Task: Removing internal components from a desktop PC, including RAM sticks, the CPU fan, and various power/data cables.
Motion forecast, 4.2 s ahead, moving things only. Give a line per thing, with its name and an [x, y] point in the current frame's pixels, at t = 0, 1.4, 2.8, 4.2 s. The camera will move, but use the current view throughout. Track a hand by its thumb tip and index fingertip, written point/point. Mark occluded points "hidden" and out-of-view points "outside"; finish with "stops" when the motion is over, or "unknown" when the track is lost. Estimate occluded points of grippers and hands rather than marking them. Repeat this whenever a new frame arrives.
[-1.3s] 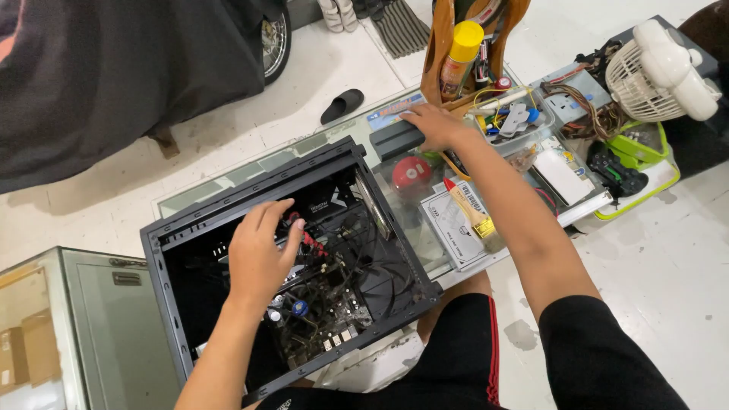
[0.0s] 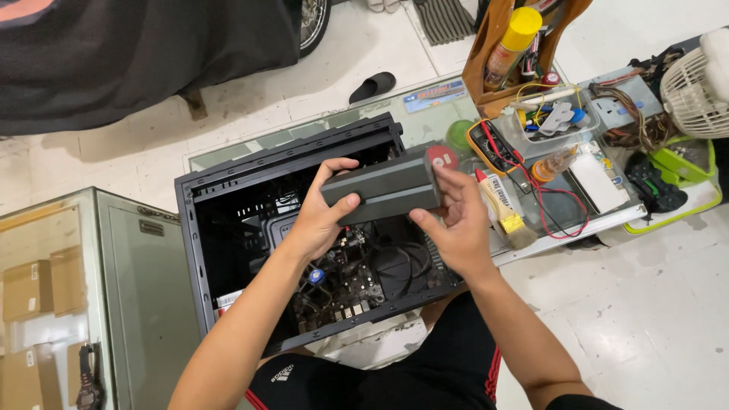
gray screwdriver kit case: [385, 188] [373, 197] [358, 189] [459, 151]
left hand: [358, 193]/[351, 166] [358, 194]/[337, 176] [343, 182]/[331, 174] [369, 196]/[353, 168]
right hand: [414, 210]/[440, 167] [425, 193]/[421, 179] [501, 242]/[518, 246] [450, 189]/[494, 155]

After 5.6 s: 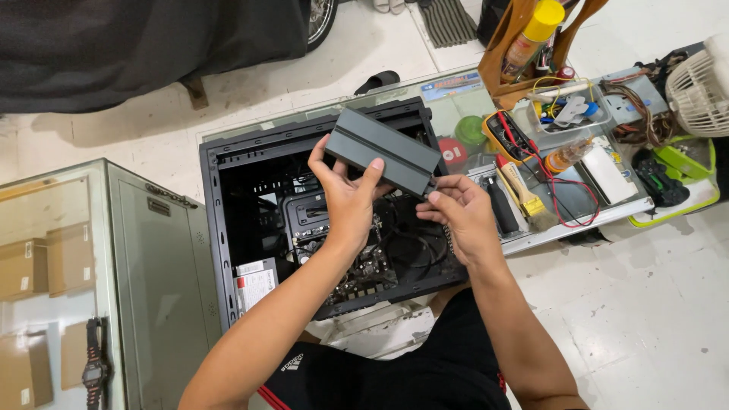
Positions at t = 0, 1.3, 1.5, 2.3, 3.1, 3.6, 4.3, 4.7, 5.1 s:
gray screwdriver kit case: [383, 153] [472, 89] [461, 123] [461, 135] stops
screwdriver bit holder tray: hidden [545, 174] [551, 175] [544, 164] [363, 231] [343, 241] [350, 242] stops
left hand: [376, 161]/[329, 141] [465, 81]/[436, 50] [453, 117]/[434, 97] [453, 94]/[426, 83] [354, 244]/[325, 222] [336, 254]/[293, 233] [347, 255]/[304, 240] stops
right hand: [432, 194]/[436, 183] [583, 192]/[579, 189] [589, 191]/[584, 187] [586, 183]/[578, 176] [413, 210]/[390, 205] [394, 227]/[385, 217] [392, 220]/[385, 220] [398, 222]/[397, 219] [394, 219]/[396, 218]

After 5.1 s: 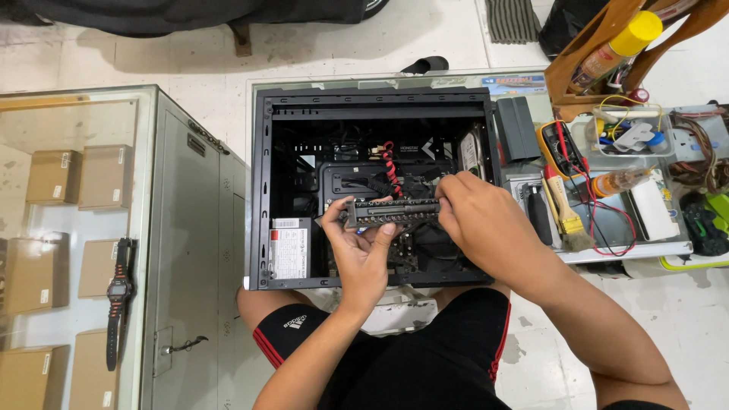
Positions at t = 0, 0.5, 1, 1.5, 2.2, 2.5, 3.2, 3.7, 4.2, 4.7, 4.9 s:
screwdriver bit holder tray: [394, 212] [393, 208] [390, 211] [388, 210] [396, 209] [392, 210] [396, 210] [403, 213] [409, 217] stops
slim dark screwdriver extension rod: hidden hidden hidden hidden [484, 173] [585, 183] [543, 201] [513, 192] [487, 195] [449, 202] [445, 203]
left hand: [388, 223]/[348, 200] [382, 220]/[342, 190] [383, 222]/[342, 201] [383, 222]/[346, 203] [382, 221]/[345, 194] [380, 218]/[345, 189] [383, 219]/[350, 191] [390, 223]/[356, 190] [395, 225]/[363, 190] [403, 227]/[371, 191] [401, 227]/[372, 191]
right hand: [443, 200]/[442, 198] [503, 168]/[497, 162] [438, 212]/[433, 202] [426, 205]/[434, 197] [503, 181]/[496, 176] [571, 202]/[568, 178] [541, 197]/[529, 220] [490, 195]/[482, 194] [456, 209]/[458, 199] [432, 215]/[425, 206] [429, 215]/[423, 210]

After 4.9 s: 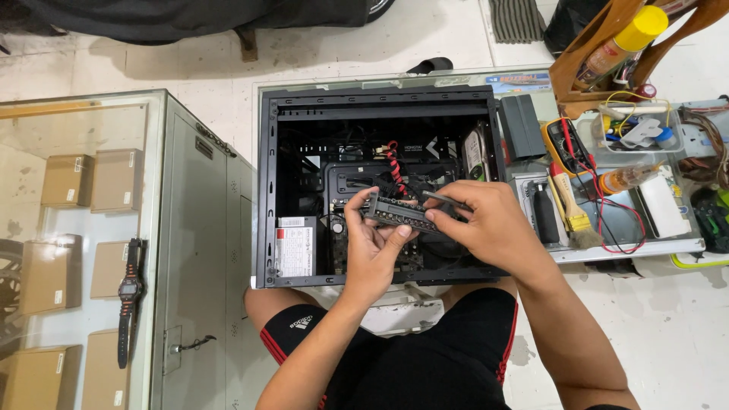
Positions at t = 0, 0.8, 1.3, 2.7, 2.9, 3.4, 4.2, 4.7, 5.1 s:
gray screwdriver kit case: [522, 128] [522, 128] [522, 128] [522, 128] [533, 131] [528, 139] [501, 122] [489, 125] [481, 128]
screwdriver bit holder tray: [410, 216] [414, 218] [415, 218] [593, 206] [635, 219] [640, 230] [578, 194] [571, 198] [572, 201]
slim dark screwdriver extension rod: [449, 200] [478, 191] [478, 192] [642, 258] [674, 276] [677, 286] [633, 252] hidden hidden
left hand: [406, 225]/[376, 190] [404, 224]/[374, 190] [405, 225]/[374, 190] [536, 141]/[532, 92] [554, 92]/[533, 72] [552, 120]/[517, 95] [529, 85]/[470, 80] [516, 90]/[451, 79] [505, 97]/[441, 82]
right hand: [433, 213]/[427, 207] [447, 200]/[451, 197] [451, 202]/[451, 198] [606, 237]/[621, 237] [643, 249]/[658, 255] [645, 261]/[667, 260] [586, 228]/[619, 219] [581, 233]/[614, 220] [589, 235]/[619, 218]

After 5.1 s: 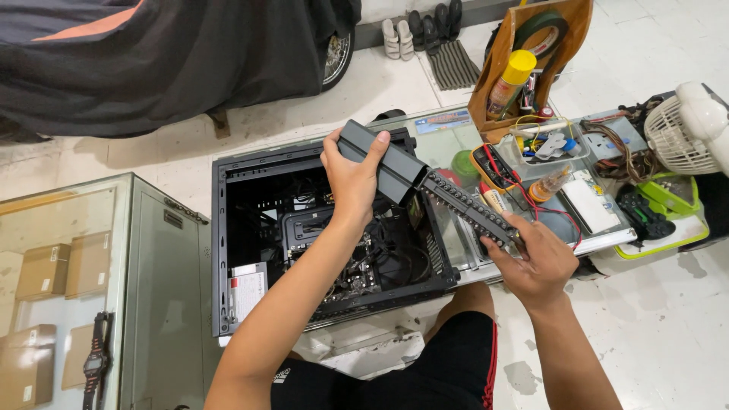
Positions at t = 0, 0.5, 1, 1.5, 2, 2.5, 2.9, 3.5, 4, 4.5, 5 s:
gray screwdriver kit case: [383, 162] [374, 174] [425, 194] [473, 151] [448, 150] stops
slim dark screwdriver extension rod: hidden hidden [489, 211] [532, 259] [566, 297] [574, 301] [551, 279] [387, 235] [361, 262] [372, 271] [352, 269]
left hand: [389, 134]/[347, 131] [379, 149]/[334, 144] [435, 169]/[393, 156] [492, 138]/[459, 111] [438, 124]/[438, 121] [425, 136]/[432, 130] [444, 119]/[428, 116] [390, 240]/[397, 218] [342, 262]/[356, 243] [353, 279]/[374, 263] [332, 264]/[338, 260]
right hand: [486, 235]/[506, 216] [473, 230]/[491, 211] [462, 220]/[466, 204] [527, 199]/[511, 197] [569, 294]/[553, 291] [577, 298]/[559, 296] [554, 275]/[537, 270] [412, 249]/[397, 237] [390, 256]/[402, 239] [392, 272]/[399, 261] [414, 264]/[426, 256]

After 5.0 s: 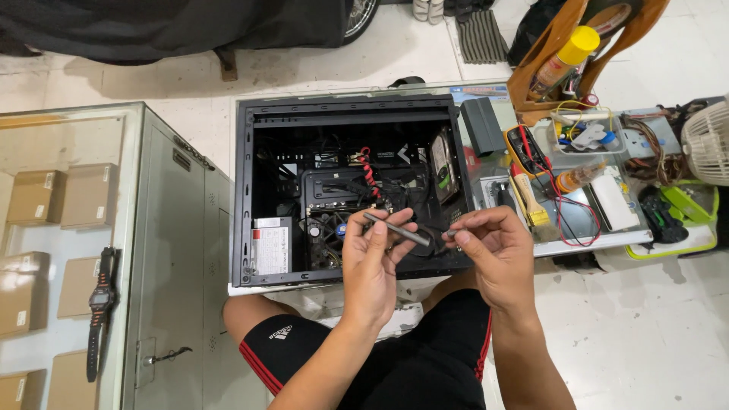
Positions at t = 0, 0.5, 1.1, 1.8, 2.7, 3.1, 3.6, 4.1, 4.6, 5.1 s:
black electric screwdriver: [505, 199] [505, 199] [510, 205] [504, 198] [544, 195] [564, 187] [468, 161] [412, 195] [402, 217] [418, 218]
slim dark screwdriver extension rod: [398, 229] [422, 236] [427, 191] hidden [511, 165] [483, 172] [420, 189] [375, 174] [344, 177] [368, 201]
left hand: [379, 220]/[382, 217] [416, 223]/[417, 218] [436, 200]/[437, 202] [496, 168]/[497, 171] [506, 169]/[495, 172] [519, 171]/[529, 165] [409, 201]/[422, 182] [363, 182]/[381, 169] [339, 174]/[344, 162] [348, 204]/[374, 198]
right hand: [460, 231]/[473, 225] [516, 222]/[527, 223] [508, 219]/[523, 214] [498, 198]/[513, 198] [554, 197]/[560, 194] [591, 180]/[566, 169] [507, 147]/[479, 135] [414, 194]/[413, 173] [398, 218]/[397, 199] [406, 221]/[402, 203]

